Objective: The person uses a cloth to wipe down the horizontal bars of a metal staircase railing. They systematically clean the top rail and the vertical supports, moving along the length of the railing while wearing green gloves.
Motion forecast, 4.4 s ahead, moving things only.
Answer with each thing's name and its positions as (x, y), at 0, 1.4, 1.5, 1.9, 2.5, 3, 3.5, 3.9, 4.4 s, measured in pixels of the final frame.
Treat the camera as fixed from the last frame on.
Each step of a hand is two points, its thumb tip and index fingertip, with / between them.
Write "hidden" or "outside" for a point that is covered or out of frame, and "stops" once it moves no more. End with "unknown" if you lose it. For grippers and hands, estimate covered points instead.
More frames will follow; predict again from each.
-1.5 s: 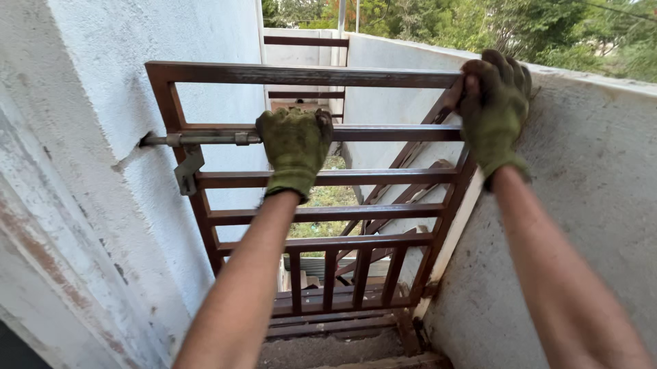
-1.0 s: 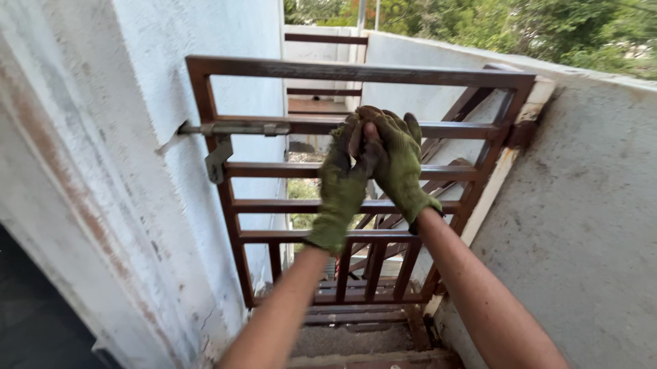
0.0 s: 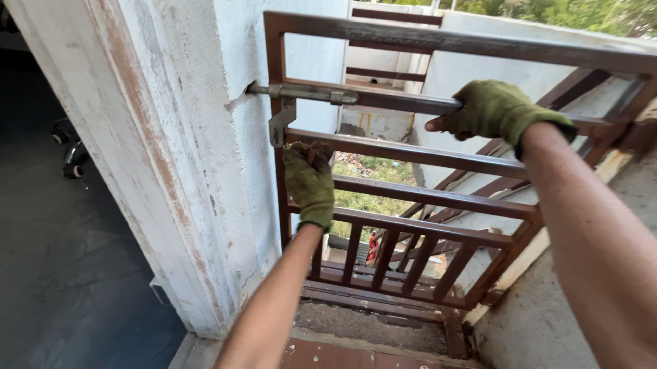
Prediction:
small brown cloth: (313, 154) (354, 161) (334, 152) (338, 156) (347, 149) (358, 153) (331, 149) (301, 150) (350, 150)
left hand: (317, 148)/(303, 145) (356, 156)/(345, 151) (338, 150)/(336, 147) (340, 158)/(346, 152) (356, 148)/(348, 144) (358, 156)/(350, 149) (335, 151)/(327, 145) (303, 146)/(301, 143) (360, 151)/(355, 149)
right hand: (423, 129)/(455, 132) (424, 126)/(455, 120) (426, 125)/(456, 120) (428, 124)/(454, 117) (428, 123)/(455, 115) (429, 122)/(457, 112) (429, 119)/(457, 112) (432, 119)/(460, 121) (430, 120)/(460, 119)

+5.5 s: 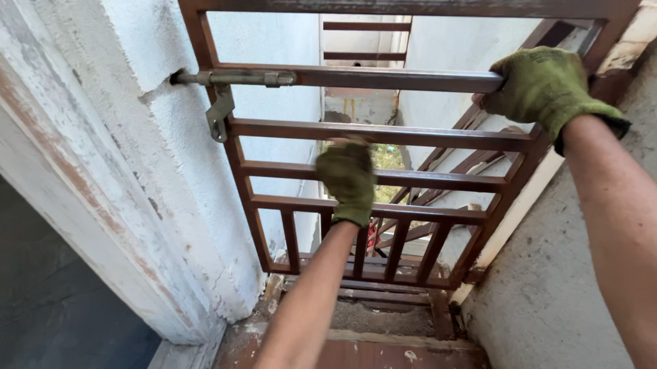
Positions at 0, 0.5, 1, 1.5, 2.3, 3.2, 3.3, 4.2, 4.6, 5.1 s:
small brown cloth: (352, 144) (317, 135) (382, 132) hidden hidden (474, 127) (467, 128) (405, 137) (414, 141) (373, 138)
left hand: (353, 144)/(338, 139) (331, 134)/(329, 130) (398, 136)/(390, 127) (426, 140)/(431, 138) (459, 138)/(473, 140) (473, 137)/(489, 138) (440, 133)/(461, 138) (414, 137)/(411, 130) (427, 135)/(416, 142) (384, 144)/(399, 117)
right hand: (473, 98)/(493, 91) (481, 93)/(496, 90) (484, 92)/(500, 90) (482, 96)/(494, 92) (489, 94)/(498, 94) (488, 91)/(503, 93) (487, 91)/(500, 91) (490, 92)/(503, 89) (489, 90)/(501, 90) (481, 92)/(503, 58)

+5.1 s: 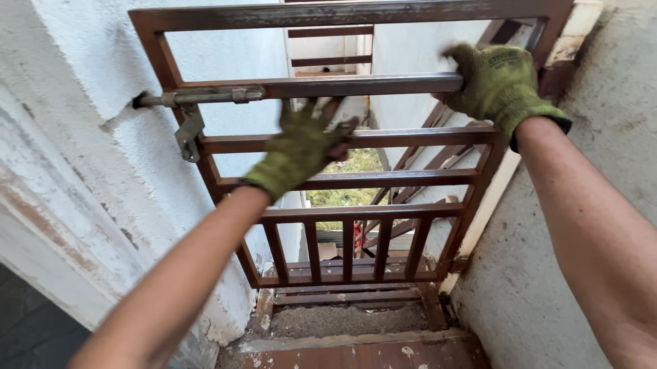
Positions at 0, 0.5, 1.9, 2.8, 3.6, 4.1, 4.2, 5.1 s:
small brown cloth: (338, 147) (331, 144) (332, 147) (358, 142) (314, 146) (404, 136) hidden hidden
left hand: (349, 151)/(360, 124) (341, 153)/(356, 120) (343, 140)/(336, 112) (363, 144)/(355, 130) (320, 149)/(319, 128) (402, 139)/(409, 121) (375, 132)/(386, 121) (346, 131)/(349, 128)
right hand: (434, 94)/(450, 61) (388, 113)/(434, 16) (425, 50)/outside (438, 53)/outside (445, 50)/outside (445, 46)/outside (444, 44)/outside (442, 39)/outside

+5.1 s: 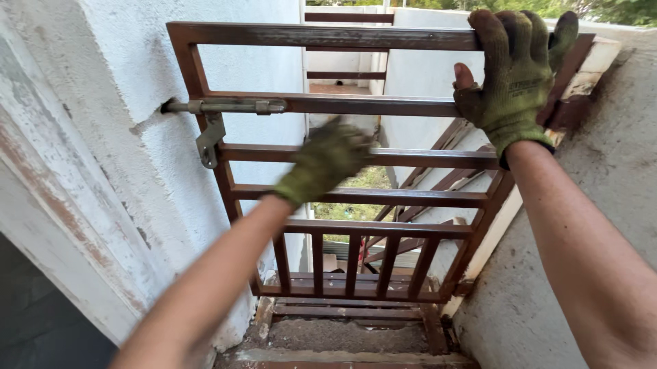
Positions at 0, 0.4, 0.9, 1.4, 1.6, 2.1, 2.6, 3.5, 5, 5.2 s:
small brown cloth: hidden hidden (363, 150) (441, 151) (437, 151) (341, 149) (411, 139) (395, 147) (315, 152) (321, 151)
left hand: (362, 149)/(365, 146) (388, 148)/(385, 151) (365, 159)/(367, 157) (436, 163)/(442, 155) (437, 159)/(436, 153) (342, 157)/(348, 151) (412, 150)/(421, 142) (389, 152)/(404, 147) (333, 153)/(315, 152) (340, 153)/(323, 154)

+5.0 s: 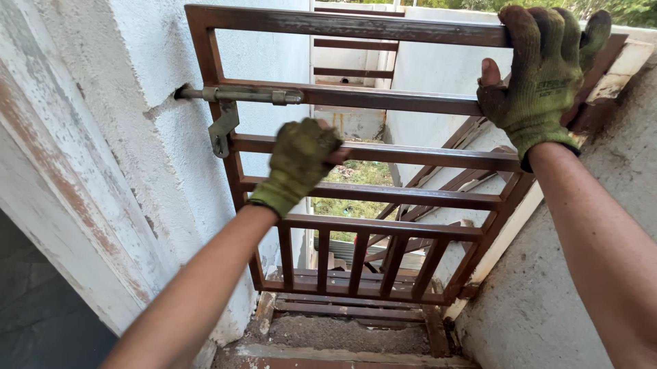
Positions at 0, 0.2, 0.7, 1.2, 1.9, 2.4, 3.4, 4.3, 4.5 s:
small brown cloth: (333, 146) (338, 145) (451, 149) (342, 149) (447, 157) (335, 143) (352, 147) (333, 144) (329, 141)
left hand: (351, 148)/(332, 146) (358, 148)/(340, 149) (461, 165)/(447, 148) (350, 156)/(336, 145) (457, 163)/(446, 158) (349, 149)/(334, 144) (362, 154)/(354, 144) (343, 156)/(337, 136) (336, 157)/(328, 128)

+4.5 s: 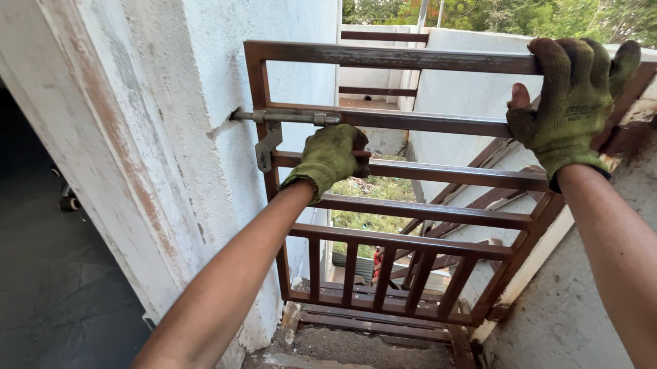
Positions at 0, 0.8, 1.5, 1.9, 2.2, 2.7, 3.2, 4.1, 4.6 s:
small brown cloth: (360, 160) (347, 175) (333, 179) (337, 177) (341, 177) (329, 176) (330, 172) (349, 166) (336, 163)
left hand: (367, 176)/(360, 148) (357, 174)/(354, 171) (328, 172)/(326, 173) (342, 170)/(342, 177) (333, 167)/(331, 169) (325, 166)/(324, 171) (324, 165)/(323, 170) (355, 166)/(347, 164) (340, 164)/(339, 165)
right hand: (529, 95)/(539, 64) (536, 93)/(543, 60) (531, 94)/(541, 62) (532, 94)/(538, 63) (529, 97)/(538, 64) (529, 96)/(540, 63) (532, 98)/(540, 65) (541, 99)/(546, 66) (542, 100)/(546, 60)

